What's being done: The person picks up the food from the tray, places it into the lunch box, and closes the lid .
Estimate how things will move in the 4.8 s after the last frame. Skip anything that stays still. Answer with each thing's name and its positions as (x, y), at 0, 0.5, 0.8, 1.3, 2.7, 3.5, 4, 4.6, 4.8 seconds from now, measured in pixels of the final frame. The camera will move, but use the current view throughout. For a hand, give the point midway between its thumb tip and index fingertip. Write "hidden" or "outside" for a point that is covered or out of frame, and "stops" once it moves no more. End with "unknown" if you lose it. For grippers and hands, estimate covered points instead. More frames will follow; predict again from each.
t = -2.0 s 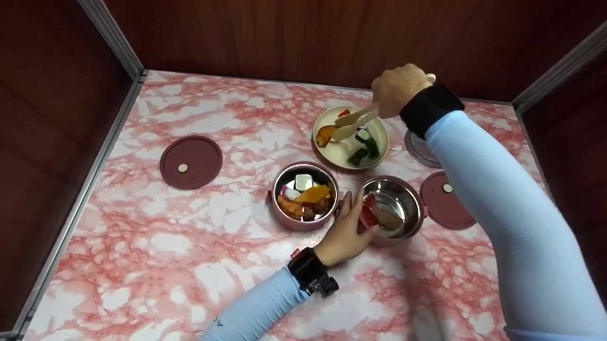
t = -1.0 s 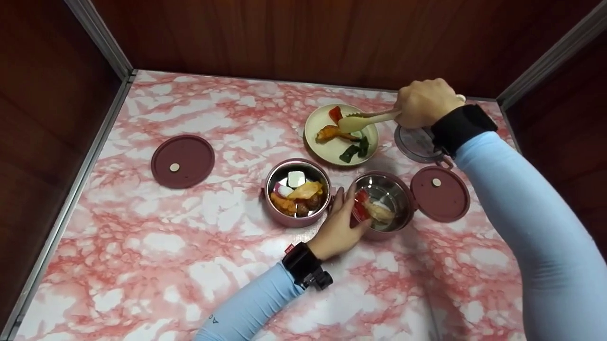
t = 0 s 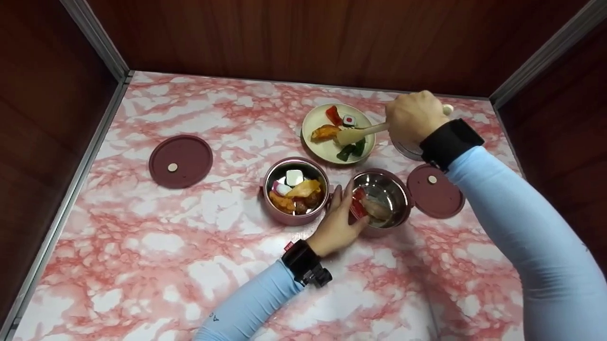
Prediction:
cream plastic tongs: (377, 128) (409, 126) (403, 130) (401, 130) (407, 198) (416, 194) (427, 178) (408, 128) (397, 135)
orange fried chicken wing: (325, 134) (355, 147) (351, 147) (343, 139) (371, 190) stops
right hand: (404, 124) (434, 125) (427, 134) (422, 134) (438, 207) (446, 193) (451, 184) (427, 143) (412, 144)

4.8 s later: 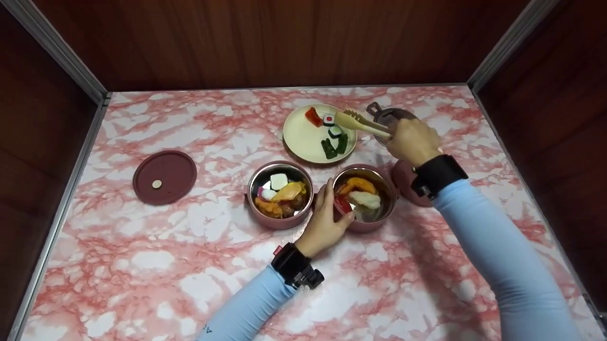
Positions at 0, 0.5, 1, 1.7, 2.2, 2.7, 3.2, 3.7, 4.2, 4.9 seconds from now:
cream plastic tongs: (376, 129) (373, 139) (384, 144) (416, 189) (420, 202) (418, 183) (414, 170) (401, 159) (387, 145) (372, 136)
right hand: (391, 136) (392, 150) (401, 155) (439, 187) (441, 202) (442, 185) (437, 174) (423, 162) (405, 148) (392, 142)

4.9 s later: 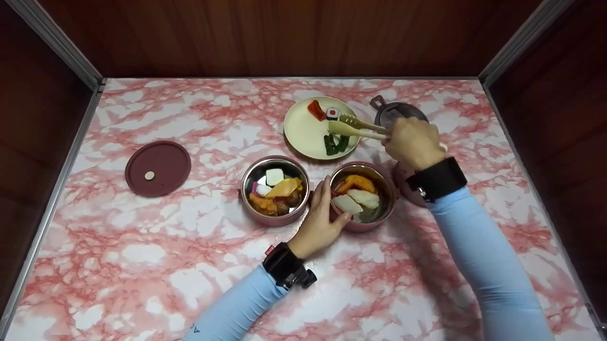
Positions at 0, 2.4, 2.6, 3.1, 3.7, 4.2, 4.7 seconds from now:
cream plastic tongs: (374, 132) (409, 186) (409, 185) (407, 134) (388, 119) (372, 107) (373, 108)
sushi roll with green center: (336, 131) hidden hidden (362, 216) stops
right hand: (395, 139) (444, 173) (440, 176) (432, 137) (411, 126) (391, 110) (390, 110)

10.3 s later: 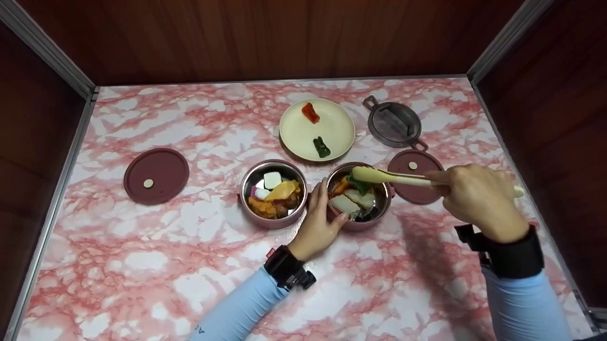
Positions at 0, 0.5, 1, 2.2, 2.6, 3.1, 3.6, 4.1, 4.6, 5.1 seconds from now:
cream plastic tongs: (417, 180) (417, 185) (418, 179) (427, 185) (429, 168) (384, 152) (367, 148) (361, 139) (398, 122) (399, 151)
green cucumber piece: (322, 147) (322, 147) (322, 147) (322, 147) (322, 147) (322, 147) (322, 147) (316, 145) (333, 139) (349, 178)
right hand: (438, 178) (435, 184) (439, 183) (446, 187) (452, 169) (404, 163) (383, 153) (378, 139) (415, 122) (419, 138)

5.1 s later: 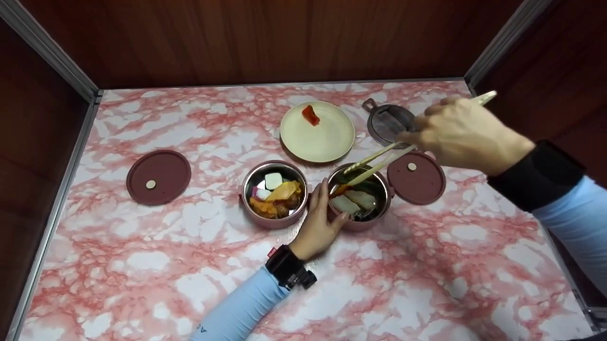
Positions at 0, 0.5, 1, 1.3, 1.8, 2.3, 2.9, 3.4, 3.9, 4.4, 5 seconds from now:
cream plastic tongs: (398, 151) (384, 153) (387, 150) (388, 152) (386, 151) (395, 139) (379, 105) (358, 116) (352, 119) (348, 122) (343, 126)
red pepper piece: (310, 115) (310, 115) (310, 115) (310, 115) (310, 115) (310, 115) (310, 115) (310, 115) (308, 117) (306, 121) (301, 126)
right hand: (417, 138) (396, 136) (397, 136) (403, 138) (403, 138) (405, 130) (395, 109) (372, 118) (365, 124) (361, 124) (355, 128)

